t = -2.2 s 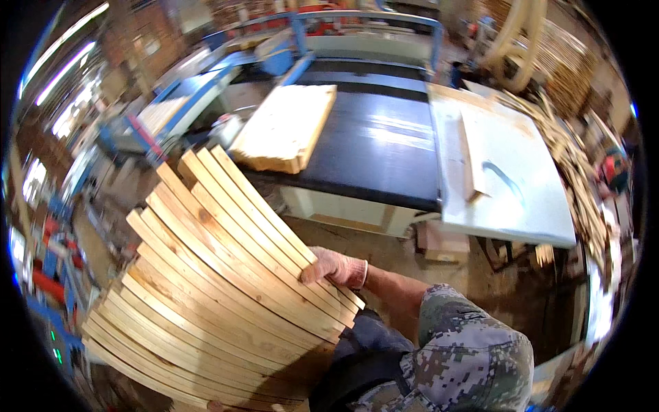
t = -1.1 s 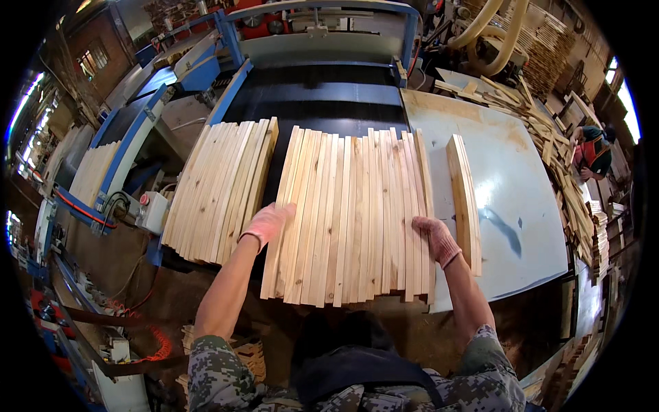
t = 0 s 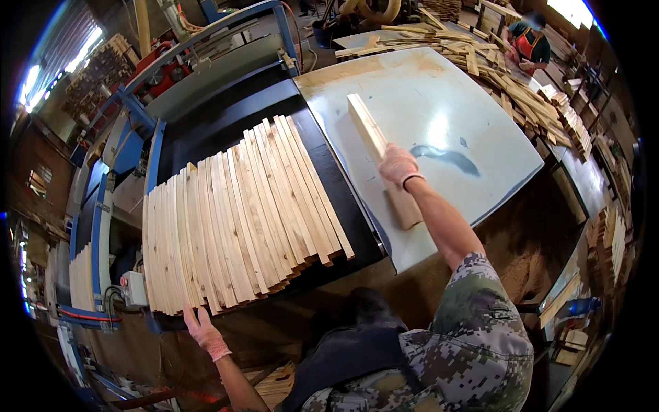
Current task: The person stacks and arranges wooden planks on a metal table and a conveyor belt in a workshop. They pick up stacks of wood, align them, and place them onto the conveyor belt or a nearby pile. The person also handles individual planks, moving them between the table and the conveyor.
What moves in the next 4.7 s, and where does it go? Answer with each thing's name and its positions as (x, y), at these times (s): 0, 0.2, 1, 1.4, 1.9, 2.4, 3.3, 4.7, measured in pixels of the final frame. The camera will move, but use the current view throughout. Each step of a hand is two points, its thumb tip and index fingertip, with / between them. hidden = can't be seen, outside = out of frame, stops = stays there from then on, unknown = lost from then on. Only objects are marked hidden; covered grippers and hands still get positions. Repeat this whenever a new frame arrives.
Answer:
narrow bunch of wooden planks: (384, 160) (326, 179) (324, 188) (324, 188) hidden hidden hidden hidden
flat wooden plank: hidden hidden hidden hidden (573, 119) (573, 119) (573, 119) (564, 104)
left hand: (200, 309)/(185, 301) (229, 333)/(214, 324) (328, 349)/(330, 351) (378, 315)/(371, 318) (474, 228)/(469, 233) (508, 200)/(503, 207) (563, 136)/(560, 136) (550, 97)/(546, 89)
right hand: (376, 164)/(385, 153) (315, 181)/(327, 170) (444, 325)/(441, 322) (475, 322)/(476, 325) (520, 274)/(519, 275) (545, 249)/(543, 252) (576, 154)/(575, 158) (562, 112)/(562, 115)

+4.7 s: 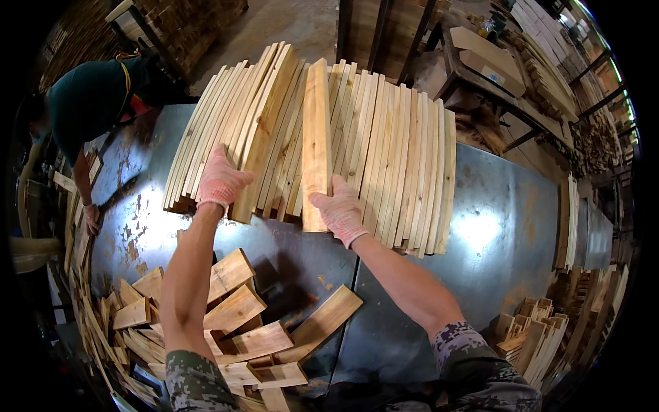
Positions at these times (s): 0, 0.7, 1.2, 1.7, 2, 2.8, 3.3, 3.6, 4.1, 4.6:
small bundle of wooden planks: (257, 129) (338, 179) (508, 295) (505, 392) (499, 394) (495, 380) (511, 373) stops
flat wooden plank: (316, 144) (373, 190) hidden hidden hidden hidden hidden hidden hidden hidden
wide bundle of wooden planks: (376, 160) (376, 160) (376, 160) (376, 160) (376, 160) (376, 160) (376, 160) (376, 160) (383, 167) (390, 169)
left hand: (249, 176)/(223, 152) (324, 261)/(318, 239) (453, 376)/(448, 335) outside outside (494, 391)/(481, 392) (447, 347)/(442, 334) (310, 233)/(274, 227) (294, 218)/(269, 217) (325, 243)/(311, 208)
right hand: (316, 194)/(327, 192) (318, 243)/(339, 233) (468, 364)/(479, 341) outside/(498, 403) outside/(499, 410) outside (486, 372)/(497, 356) (445, 270)/(456, 256) (445, 223)/(451, 222) (454, 207)/(453, 205)

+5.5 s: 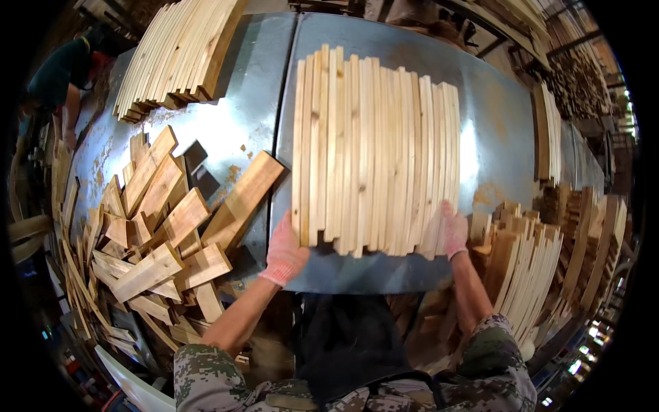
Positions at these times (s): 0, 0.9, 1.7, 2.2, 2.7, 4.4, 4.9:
wide bundle of wooden planks: (373, 157) (369, 249) (358, 286) (292, 359) outside outside outside
left hand: (303, 244)/(286, 212) (259, 228)/(266, 218) (268, 266)/(270, 262) (238, 379)/(229, 351) outside outside outside
right hand: (444, 202)/(444, 212) (431, 260)/(435, 243) (417, 305)/(412, 302) (405, 329)/(386, 324) (265, 407)/(256, 397) outside outside

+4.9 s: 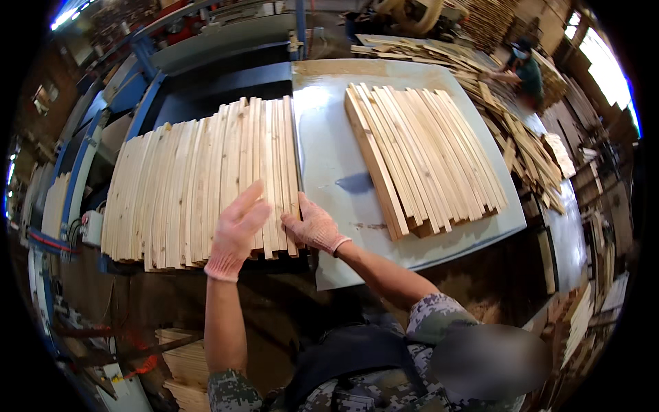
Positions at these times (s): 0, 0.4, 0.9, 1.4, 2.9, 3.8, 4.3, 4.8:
knotted wooden plank: (373, 160) (373, 160) (368, 168) (114, 168) (69, 178) (71, 139) (61, 124) (85, 96)
left hand: (267, 204)/(262, 186) (198, 299)/(209, 282) (223, 308)/(229, 303) (171, 341)/(169, 338) (100, 249)/(107, 248) (74, 163)/(79, 156) (66, 132)/(70, 132) (86, 105)/(87, 106)
right hand: (287, 218)/(302, 196) (375, 204)/(374, 172) (389, 183)/(388, 150) (138, 197)/(143, 160) (73, 188)/(80, 166) (87, 158)/(94, 156) (92, 162)/(96, 169) (107, 132)/(111, 141)

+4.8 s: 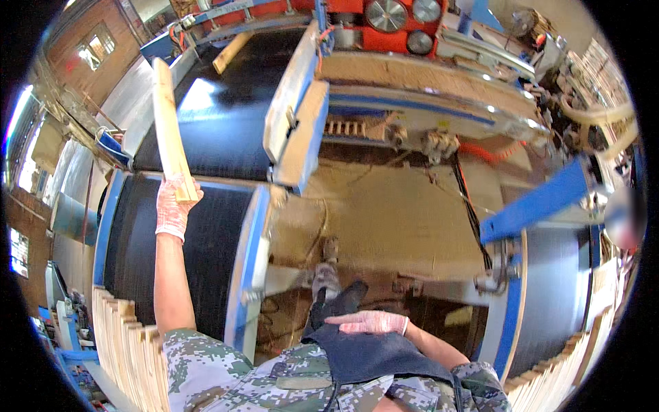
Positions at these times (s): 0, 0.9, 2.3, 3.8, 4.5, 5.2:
knotted wooden plank: (170, 129) (218, 60) (375, 144) (323, 349) (376, 384) outside
wooden plank with chipped end: hidden hidden hidden (556, 322) (581, 360) hidden
left hand: (180, 172)/(182, 167) (217, 82)/(212, 79) (274, 134)/(306, 91) (201, 362)/(219, 343) (272, 392)/(290, 387) outside

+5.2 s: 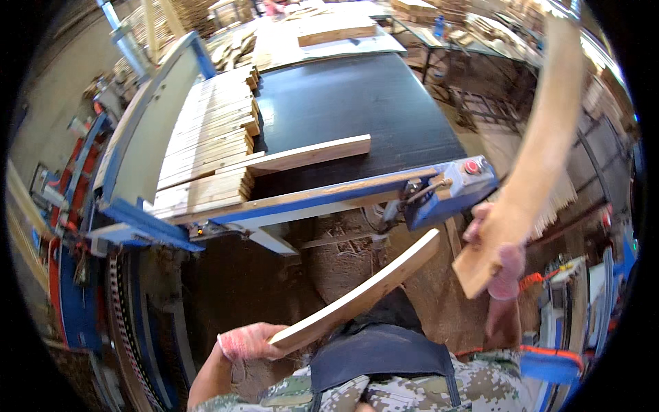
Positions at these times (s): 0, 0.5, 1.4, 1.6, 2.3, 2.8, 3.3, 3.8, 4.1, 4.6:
knotted wooden plank: (360, 297) (450, 169) (401, 164) (373, 178) (309, 188) (446, 111) (455, 62) (407, 68) (398, 66) (388, 42)
wooden plank with chipped end: (530, 165) (572, 154) (486, 152) (458, 164) (393, 175) (517, 150) (527, 129) (471, 71) (443, 56) (422, 38)
left hand: (285, 355)/(297, 338) (431, 298)/(428, 271) (416, 292)/(410, 263) (396, 301)/(394, 271) (348, 301)/(351, 278) (456, 217)/(443, 196) (489, 136)/(460, 122) (448, 110)/(423, 110) (442, 100)/(419, 105) (416, 55)/(400, 64)
right hand: (507, 249)/(487, 206) (556, 221)/(541, 192) (500, 235)/(472, 221) (478, 248)/(452, 229) (420, 270)/(401, 250) (497, 219)/(492, 191) (522, 170)/(511, 159) (486, 106)/(469, 112) (459, 86)/(444, 96) (440, 64)/(428, 70)

